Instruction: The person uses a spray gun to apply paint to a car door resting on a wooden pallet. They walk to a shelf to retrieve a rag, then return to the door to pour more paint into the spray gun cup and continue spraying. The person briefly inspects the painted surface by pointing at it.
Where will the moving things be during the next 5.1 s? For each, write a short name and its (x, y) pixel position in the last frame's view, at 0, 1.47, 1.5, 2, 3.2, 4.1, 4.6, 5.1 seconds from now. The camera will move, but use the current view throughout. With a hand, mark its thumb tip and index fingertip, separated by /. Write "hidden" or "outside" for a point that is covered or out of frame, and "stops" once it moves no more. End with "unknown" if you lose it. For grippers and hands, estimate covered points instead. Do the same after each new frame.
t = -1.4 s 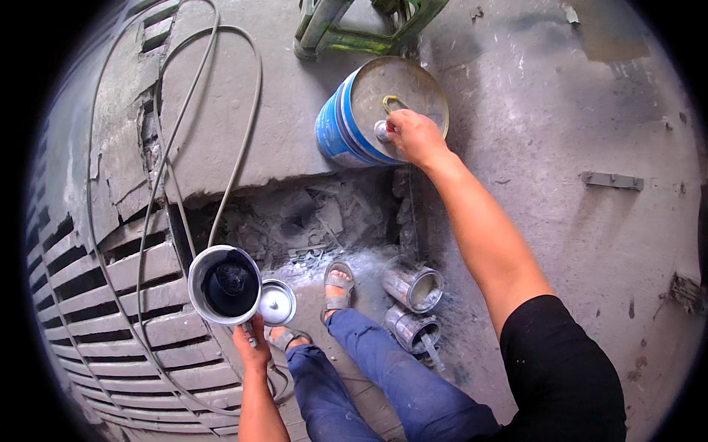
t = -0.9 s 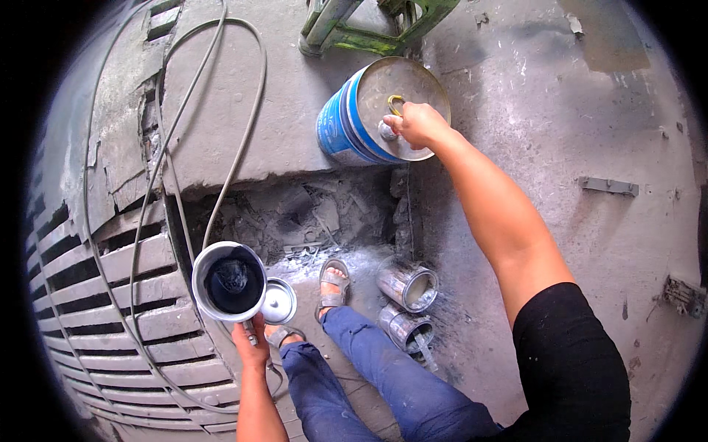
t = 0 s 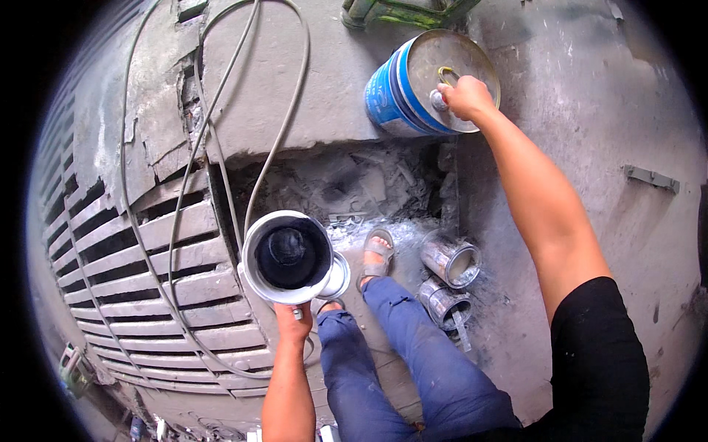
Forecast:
spray gun with metal cup: (290, 269) (446, 284) (447, 285) (447, 300) (438, 311) (434, 292) (472, 278) (445, 261)
round metal cup lid: (338, 276) (505, 288) (505, 289) (509, 301) (497, 325) (481, 282) (522, 279) (492, 244)
left hand: (304, 292)/(301, 288) (387, 311)/(387, 303) (387, 311)/(387, 305) (383, 322)/(384, 316) (382, 326)/(385, 316) (417, 326)/(411, 319) (385, 361)/(379, 340) (337, 393)/(329, 386)
right hand: (442, 88)/(454, 90) (497, 321)/(525, 273) (498, 322)/(525, 277) (495, 324)/(517, 291) (480, 339)/(510, 297) (396, 344)/(415, 315) (434, 297)/(428, 294) (410, 287)/(407, 283)

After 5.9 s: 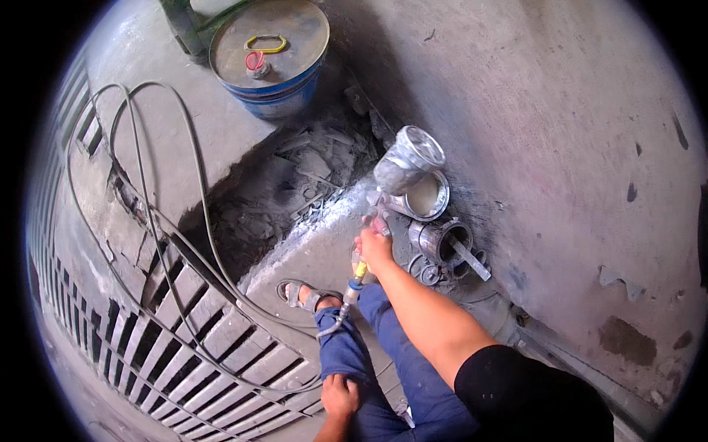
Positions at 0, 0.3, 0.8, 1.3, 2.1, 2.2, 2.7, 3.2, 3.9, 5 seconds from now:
spray gun with metal cup: (389, 188) (384, 185) (383, 182) (385, 183) (389, 181) (394, 182) (384, 180) (385, 180) (216, 364) outside
round metal cup lid: (423, 146) (413, 142) (413, 141) (417, 142) (422, 141) (434, 146) (414, 141) (417, 140) (159, 310) hidden
long grey air hose: (148, 210) (148, 210) (148, 210) (148, 210) (148, 210) (148, 210) (148, 210) (148, 210) (148, 210) outside
left hand: (350, 381)/(344, 377) (350, 380)/(345, 378) (350, 380)/(345, 377) (350, 379)/(345, 377) (352, 378)/(346, 376) (352, 377)/(345, 376) (355, 378)/(348, 376) (356, 380)/(349, 377) outside outside
right hand: (365, 232)/(364, 223) (359, 220)/(361, 224) (357, 221)/(358, 225) (358, 223)/(360, 226) (362, 233)/(363, 222) (362, 231)/(362, 223) (357, 224)/(359, 230) (356, 230)/(357, 233) (270, 414)/(229, 378) outside

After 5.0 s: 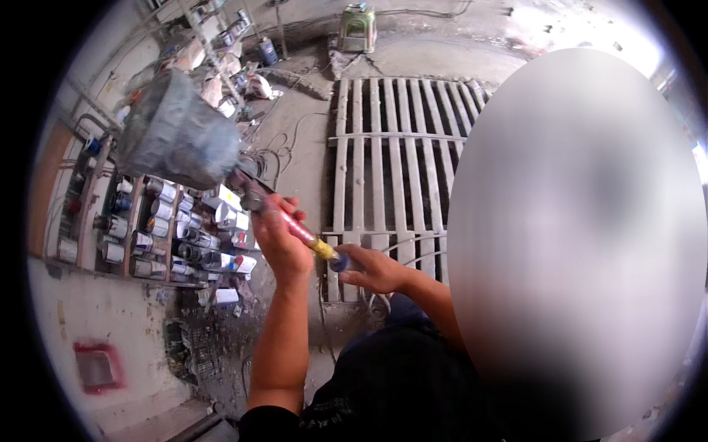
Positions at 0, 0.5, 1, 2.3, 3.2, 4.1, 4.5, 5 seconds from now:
spray gun with metal cup: (227, 171) (170, 143) (163, 129) (167, 60) (166, 59) (158, 61) (157, 64) (160, 53)
round metal cup lid: (146, 122) (99, 118) (105, 112) (137, 47) (151, 46) (150, 48) (151, 53) (159, 43)
long grey air hose: (415, 249) (381, 163) (381, 145) (304, 54) (268, 16) (248, 14) (256, 20) (266, 27)
left hand: (265, 209)/(280, 197) (179, 149)/(207, 136) (194, 115)/(198, 121) (185, 57)/(189, 62) (183, 43)/(183, 45) (166, 52)/(167, 53) (165, 61)/(165, 62) (164, 56)/(163, 60)
right hand: (344, 275)/(343, 257) (323, 192)/(315, 194) (307, 148)/(302, 151) (288, 35)/(289, 39) (294, 33)/(296, 37) (292, 43)/(294, 47) (295, 49)/(296, 52) (307, 56)/(308, 62)

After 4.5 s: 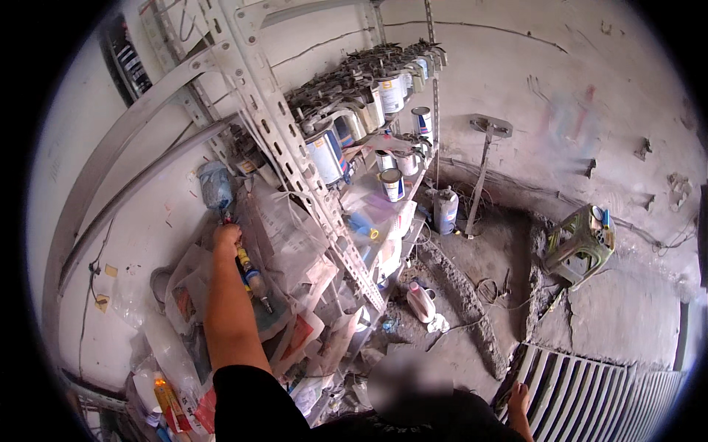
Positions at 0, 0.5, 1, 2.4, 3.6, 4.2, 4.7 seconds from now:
round metal cup lid: (210, 170) (222, 162) hidden hidden hidden hidden hidden
long grey air hose: (510, 423) outside outside hidden hidden outside hidden
left hand: (236, 224)/(238, 226) (236, 208)/(236, 211) (470, 222)/(456, 208) outside unknown
right hand: (516, 382)/(513, 390) (523, 418)/(516, 422) outside outside unknown

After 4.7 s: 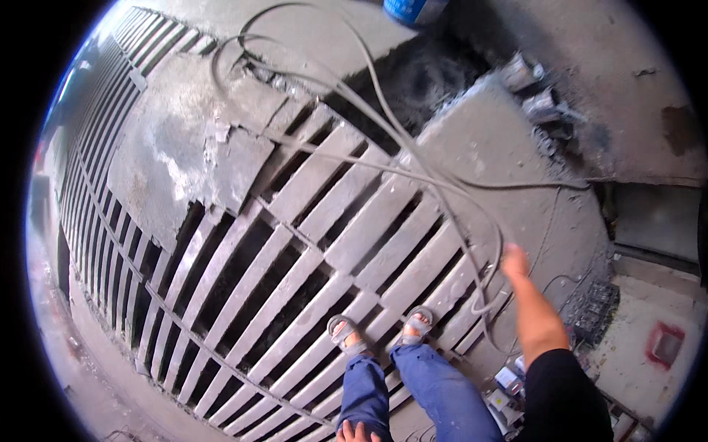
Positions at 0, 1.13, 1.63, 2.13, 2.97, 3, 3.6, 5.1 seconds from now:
long grey air hose: (426, 177) outside stops
left hand: (373, 435)/(358, 424) (414, 316)/(383, 308) (335, 254)/(329, 258) (335, 325)/(341, 330) (436, 200)/(440, 213) (452, 191)/(454, 206) (482, 96)/(480, 110) outside
right hand: (507, 251)/(507, 249) (565, 254)/(557, 250) (612, 203)/(604, 200) (605, 153)/(594, 148) (575, 81)/(568, 80) (577, 82)/(571, 83) (587, 75)/(590, 75) outside

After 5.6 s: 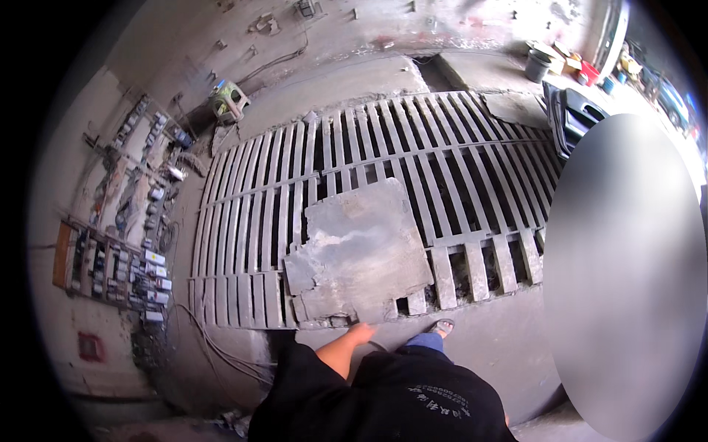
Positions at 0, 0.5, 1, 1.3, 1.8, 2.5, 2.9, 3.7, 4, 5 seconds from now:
left hand: (376, 330)/(369, 331) (473, 292)/(466, 290) (455, 370)/(448, 377) (480, 308)/(476, 307) (506, 290)/(504, 291) (568, 277)/(564, 278) (584, 253)/(581, 255) (628, 250)/(622, 253) (640, 250)/(635, 251) (657, 233)/(654, 236)
right hand: (491, 414)/(491, 413) (555, 368)/(553, 368) (586, 352)/(584, 349) (581, 352)/(580, 355) (552, 402)/(551, 403) (611, 355)/(610, 354) (618, 344)/(617, 344) (643, 311)/(639, 314) (660, 300)/(655, 300) (671, 280)/(668, 282)

